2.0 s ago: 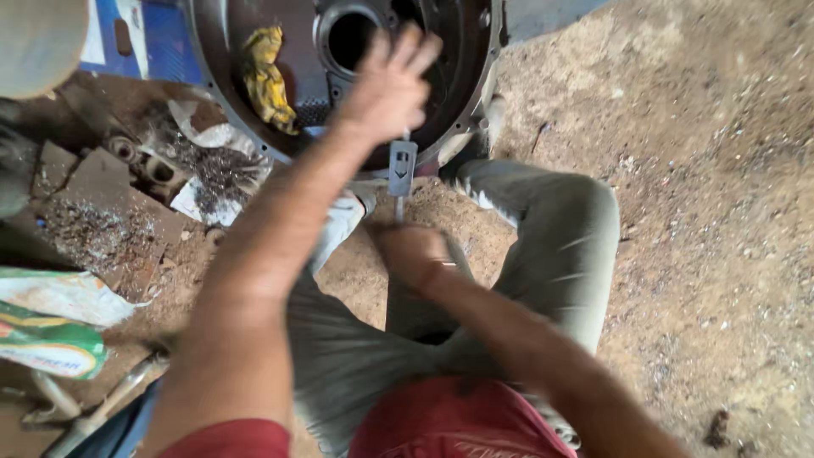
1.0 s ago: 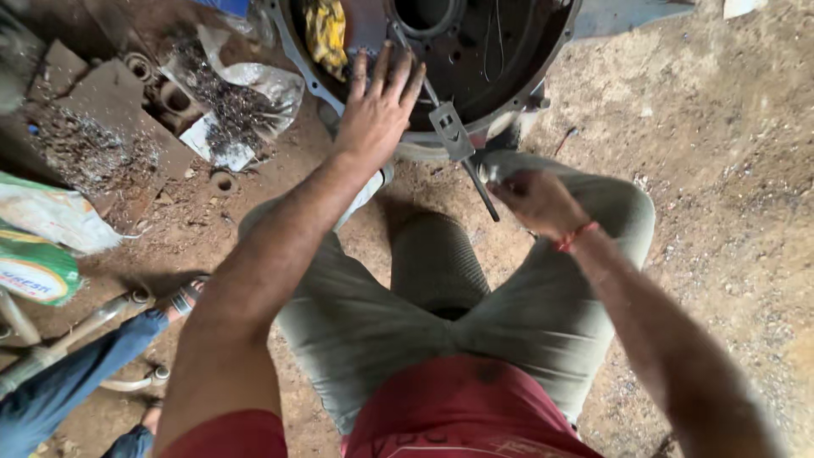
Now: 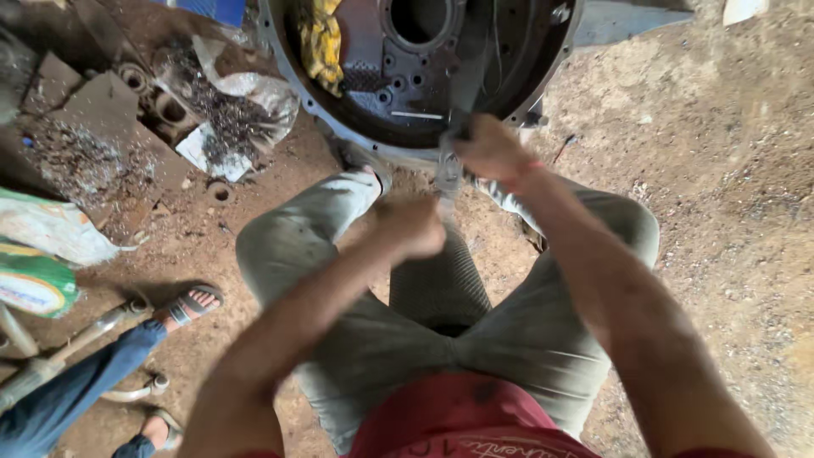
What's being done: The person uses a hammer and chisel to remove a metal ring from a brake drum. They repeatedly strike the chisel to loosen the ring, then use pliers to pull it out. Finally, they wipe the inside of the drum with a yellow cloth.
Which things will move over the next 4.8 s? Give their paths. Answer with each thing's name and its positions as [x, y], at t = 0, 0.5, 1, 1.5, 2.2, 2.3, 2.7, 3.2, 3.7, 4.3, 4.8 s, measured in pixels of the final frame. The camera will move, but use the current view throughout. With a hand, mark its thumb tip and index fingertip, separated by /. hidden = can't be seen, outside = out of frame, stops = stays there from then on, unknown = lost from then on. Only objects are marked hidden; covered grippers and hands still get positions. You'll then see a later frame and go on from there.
long-handled steel tap wrench with tap: [449, 165] [450, 150] [444, 157] [455, 158] [454, 161] [462, 169] [457, 166] [451, 159] [466, 179] [474, 162] [497, 183]
left hand: [436, 239]/[442, 229] [431, 227]/[435, 216] [418, 223]/[422, 201] [373, 202]/[376, 182] [355, 200]/[360, 186] [353, 200]/[360, 188] [340, 182]/[346, 166] [310, 171]/[312, 156] [314, 175]/[314, 162] [333, 179]/[338, 167] [344, 165]/[352, 156]
right hand: [444, 153]/[445, 151] [459, 174]/[444, 152] [467, 187]/[442, 167] [484, 185]/[481, 174] [487, 194]/[488, 183] [493, 171]/[506, 172] [469, 196]/[450, 218] [439, 185]/[451, 143] [505, 236]/[506, 238] [448, 167]/[448, 172] [501, 186]/[491, 173]

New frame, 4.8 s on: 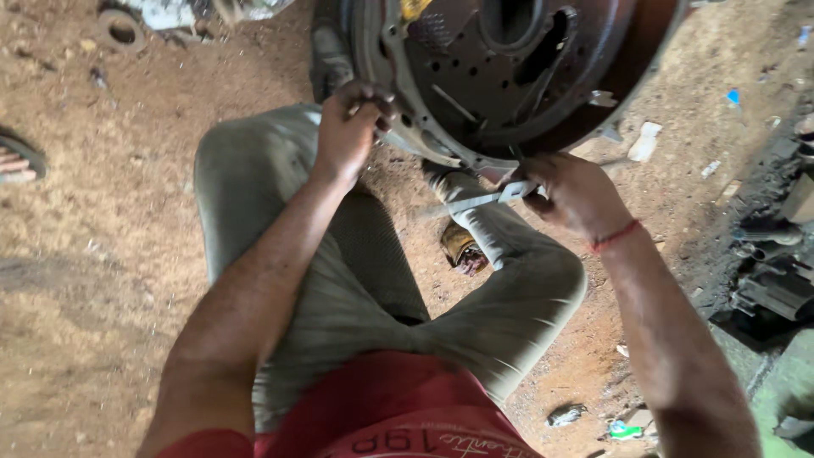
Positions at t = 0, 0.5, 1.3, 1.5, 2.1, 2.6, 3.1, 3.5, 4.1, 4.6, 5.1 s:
long-handled steel tap wrench with tap: [521, 190] [551, 251] [433, 236] [441, 219] [474, 228] [472, 255] [433, 158] [471, 141] outside outside outside
thin U-shaped metal wire tool: [539, 81] [539, 81] [539, 81] [539, 81] [539, 81] [539, 81] [546, 81] [612, 78] outside outside outside
left hand: [376, 113]/[388, 106] [479, 268]/[482, 215] [424, 201]/[449, 199] [437, 215]/[477, 201] [476, 154]/[507, 231] [503, 224]/[476, 271] [430, 138]/[446, 178] [471, 118]/[490, 144] outside outside outside
right hand: [523, 194]/[520, 178] [566, 265]/[577, 241] [580, 280]/[585, 255] [497, 304]/[510, 276] [533, 277]/[536, 261] [516, 209]/[519, 197] [547, 67]/[560, 73] [615, 57]/[629, 43] outside outside outside

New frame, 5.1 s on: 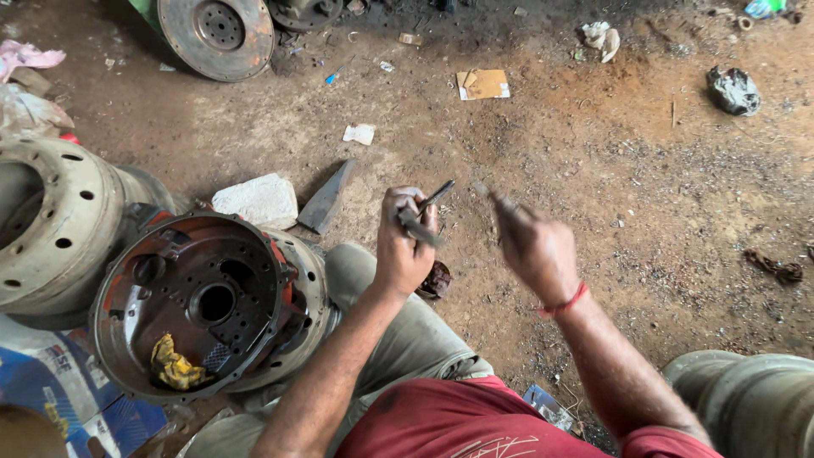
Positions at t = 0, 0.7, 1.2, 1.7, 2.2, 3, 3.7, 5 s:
long-handled steel tap wrench with tap: [411, 223] [424, 220] [430, 226] [451, 249] [448, 251] [451, 240] [471, 220] [450, 237]
thin U-shaped metal wire tool: [499, 204] [490, 228] [553, 207] [517, 237] [503, 241] [731, 262] hidden [503, 221]
left hand: [435, 210]/[423, 209] [451, 208]/[436, 209] [452, 215]/[442, 216] [464, 233]/[465, 237] [459, 235]/[462, 238] [458, 236]/[463, 227] [486, 219]/[479, 229] [453, 217]/[466, 234]
right hand: [503, 217]/[496, 201] [504, 248]/[494, 222] [542, 212]/[537, 193] [531, 258]/[523, 232] [516, 265]/[507, 239] [645, 231]/[639, 211] [648, 244]/[641, 242] [509, 249]/[506, 209]

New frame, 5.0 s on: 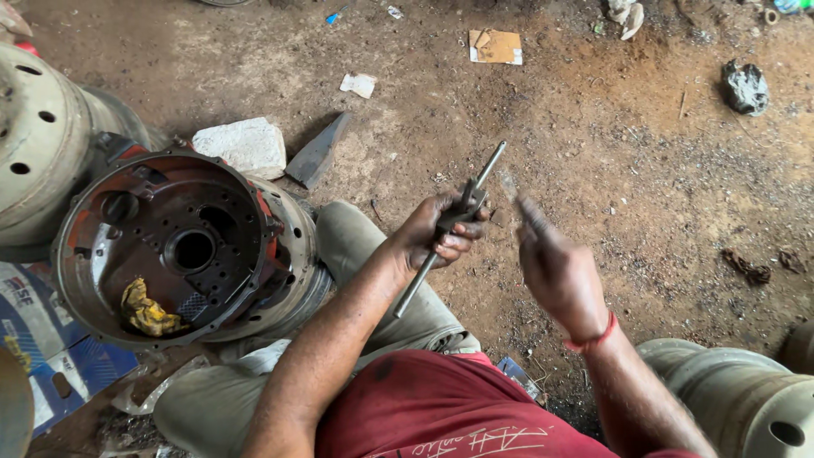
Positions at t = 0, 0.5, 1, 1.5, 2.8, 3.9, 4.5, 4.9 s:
long-handled steel tap wrench with tap: [460, 216] [450, 217] [436, 216] [437, 225] [351, 216] [192, 382] [194, 410] [199, 404]
thin U-shaped metal wire tool: [524, 206] [548, 225] [512, 237] [528, 220] [465, 209] [298, 259] [254, 290] [232, 306]
left hand: [466, 196]/[478, 215] [468, 203]/[467, 199] [452, 214]/[458, 223] [456, 220]/[450, 221] [345, 177]/[363, 178] [161, 368]/[174, 366] [184, 414]/[191, 398] [198, 397]/[208, 391]
right hand: [526, 235]/[527, 193] [560, 268]/[554, 224] [543, 286]/[531, 255] [542, 258]/[536, 223] [472, 227]/[461, 196] [288, 273]/[279, 262] [202, 25]/[223, 35] [217, 204]/[224, 218]

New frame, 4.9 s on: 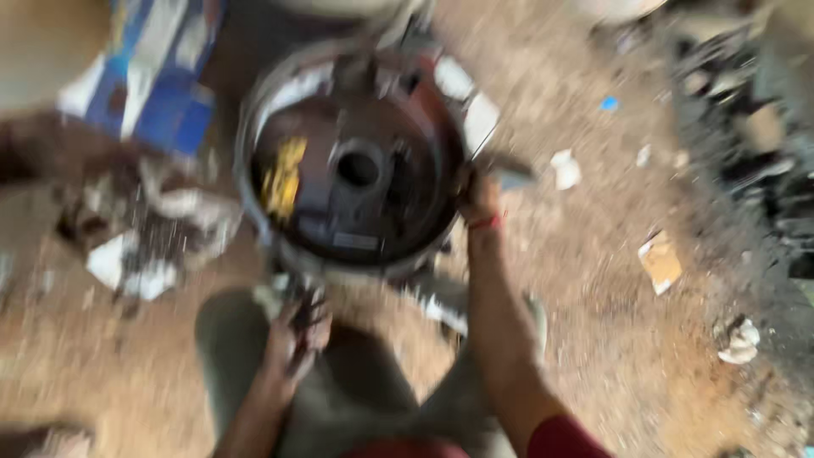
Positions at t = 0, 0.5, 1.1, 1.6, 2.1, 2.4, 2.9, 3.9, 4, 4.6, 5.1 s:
long-handled steel tap wrench with tap: [295, 305] [297, 299] [343, 327] [349, 379] [407, 298] [430, 250] [435, 237] [434, 253] [434, 253] [440, 247] [460, 256]
thin U-shaped metal wire tool: [373, 234] [329, 208] [322, 215] stops
left hand: [300, 298]/[311, 304] [296, 301]/[313, 298] [331, 315]/[342, 306] [199, 314]/[240, 329] [383, 279]/[398, 285] [419, 225]/[414, 237] [430, 211]/[418, 219] [455, 230]/[442, 225] [455, 228]/[441, 224] [439, 262]/[440, 213] [431, 263]/[457, 247]
right hand: [468, 166]/[459, 181] [366, 235]/[372, 229] [385, 368]/[389, 358] [403, 410]/[415, 409] [448, 346]/[442, 347] [460, 280]/[458, 290] [461, 268]/[455, 282] [415, 289]/[409, 288] [415, 288]/[411, 288] [429, 290]/[426, 288] [480, 269]/[478, 267]

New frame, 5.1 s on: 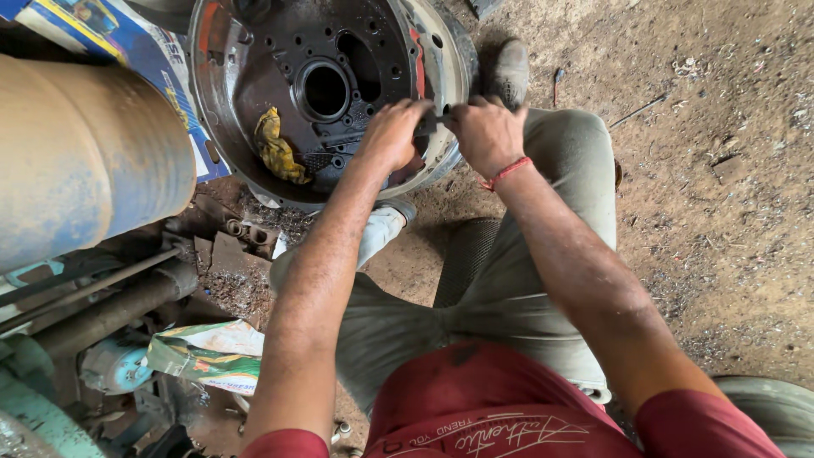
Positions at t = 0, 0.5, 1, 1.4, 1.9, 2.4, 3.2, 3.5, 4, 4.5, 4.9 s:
long-handled steel tap wrench with tap: [429, 121] [397, 136] [412, 121] [394, 123] [401, 127] [399, 145] [399, 129] [398, 122] [406, 128] [403, 116] [399, 145]
left hand: [406, 148]/[427, 109] [425, 126]/[367, 90] [400, 150]/[421, 95] [415, 129]/[361, 96] [399, 128]/[424, 94] [455, 165]/[460, 126] [380, 165]/[373, 143] [405, 177]/[403, 173] [418, 195]/[447, 167] [362, 79]/[368, 70] [370, 151]/[378, 143]
right hand: [451, 124]/[456, 120] [423, 189]/[431, 187] [429, 117]/[445, 106] [425, 168]/[429, 169] [428, 158]/[431, 147] [448, 211]/[435, 222] [540, 50]/[512, 58] [551, 40]/[523, 50] [514, 49]/[493, 60] [451, 156]/[460, 162] [430, 164]/[426, 163]

